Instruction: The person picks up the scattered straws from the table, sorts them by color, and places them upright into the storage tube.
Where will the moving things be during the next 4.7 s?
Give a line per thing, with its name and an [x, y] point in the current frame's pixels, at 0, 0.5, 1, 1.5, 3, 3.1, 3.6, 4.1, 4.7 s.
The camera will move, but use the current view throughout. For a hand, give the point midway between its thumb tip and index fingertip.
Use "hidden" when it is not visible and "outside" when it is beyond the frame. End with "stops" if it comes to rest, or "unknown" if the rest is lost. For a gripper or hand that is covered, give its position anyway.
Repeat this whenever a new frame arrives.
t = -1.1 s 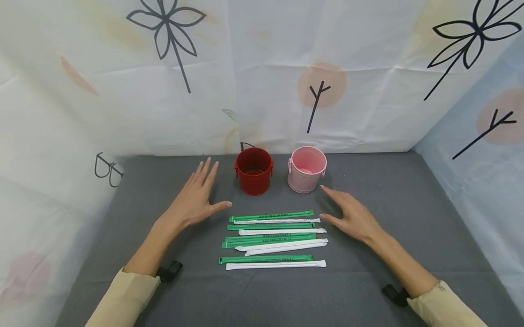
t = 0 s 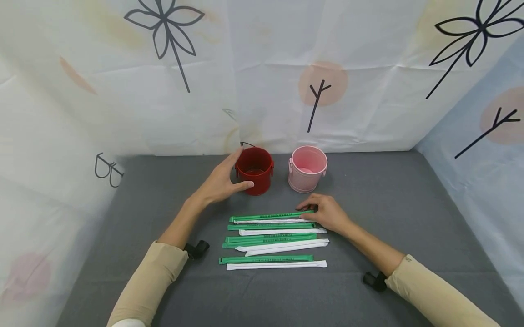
green wrapped straw: [272, 216] [272, 214] [279, 209] [284, 199] [283, 158] [282, 157] [273, 159] stops
right hand: [298, 214] [298, 213] [304, 203] [312, 191] [308, 149] [305, 149] [290, 148] [280, 152] [291, 153]

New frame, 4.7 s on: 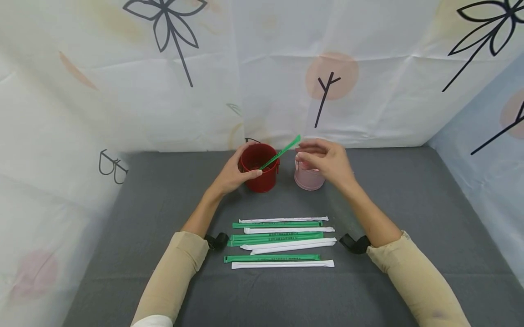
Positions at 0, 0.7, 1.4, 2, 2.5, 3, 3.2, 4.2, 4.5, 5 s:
green wrapped straw: [277, 224] [277, 224] [277, 224] [277, 224] [277, 225] [278, 225] [278, 225] [296, 191] [300, 183] [302, 157]
right hand: [298, 150] [311, 177] [316, 204] [312, 222] [308, 225] [306, 228] [307, 226] [327, 189] [333, 176] [334, 150]

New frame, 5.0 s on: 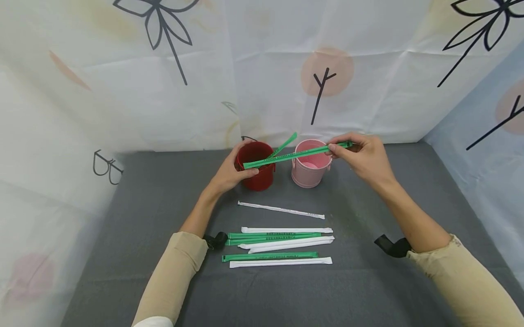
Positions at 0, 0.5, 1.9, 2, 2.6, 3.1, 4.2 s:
green wrapped straw: [298, 154] [290, 155] [276, 153] stops
right hand: [330, 147] [312, 146] [289, 148] [293, 149] [302, 172] [305, 194] [307, 228]

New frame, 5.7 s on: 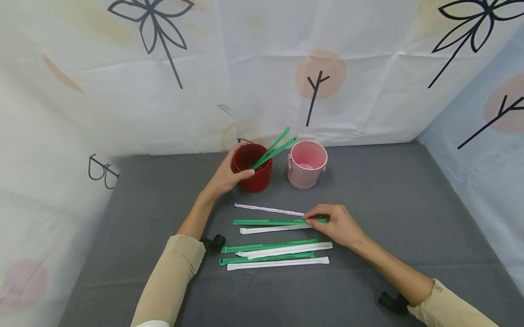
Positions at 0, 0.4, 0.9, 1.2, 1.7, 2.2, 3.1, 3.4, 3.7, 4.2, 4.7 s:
green wrapped straw: [280, 222] [284, 213] [290, 193] [290, 178] [290, 154] [287, 155] [275, 156] stops
right hand: [304, 223] [308, 208] [318, 184] [319, 170] [317, 146] [308, 143] [288, 147] [283, 148] [284, 149] [294, 157] [302, 171]

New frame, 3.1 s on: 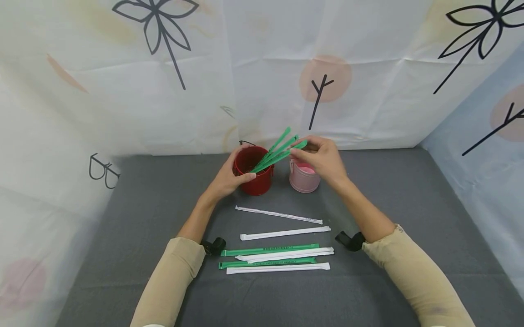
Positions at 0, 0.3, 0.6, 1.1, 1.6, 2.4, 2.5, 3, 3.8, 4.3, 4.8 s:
right hand: [291, 150] [286, 151] [286, 152] [297, 160] [305, 174] [311, 210] [312, 213] [304, 234] [298, 248] [298, 249] [303, 238]

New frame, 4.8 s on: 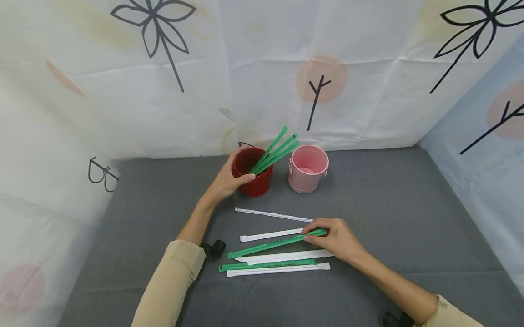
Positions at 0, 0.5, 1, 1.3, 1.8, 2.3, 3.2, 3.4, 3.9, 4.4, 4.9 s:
green wrapped straw: [277, 243] [290, 217] [297, 190] [300, 171] [297, 155] [290, 159] [277, 158] stops
right hand: [303, 238] [317, 211] [326, 182] [330, 162] [323, 146] [308, 150] [288, 150] [286, 150] [289, 154] [297, 176] [302, 208]

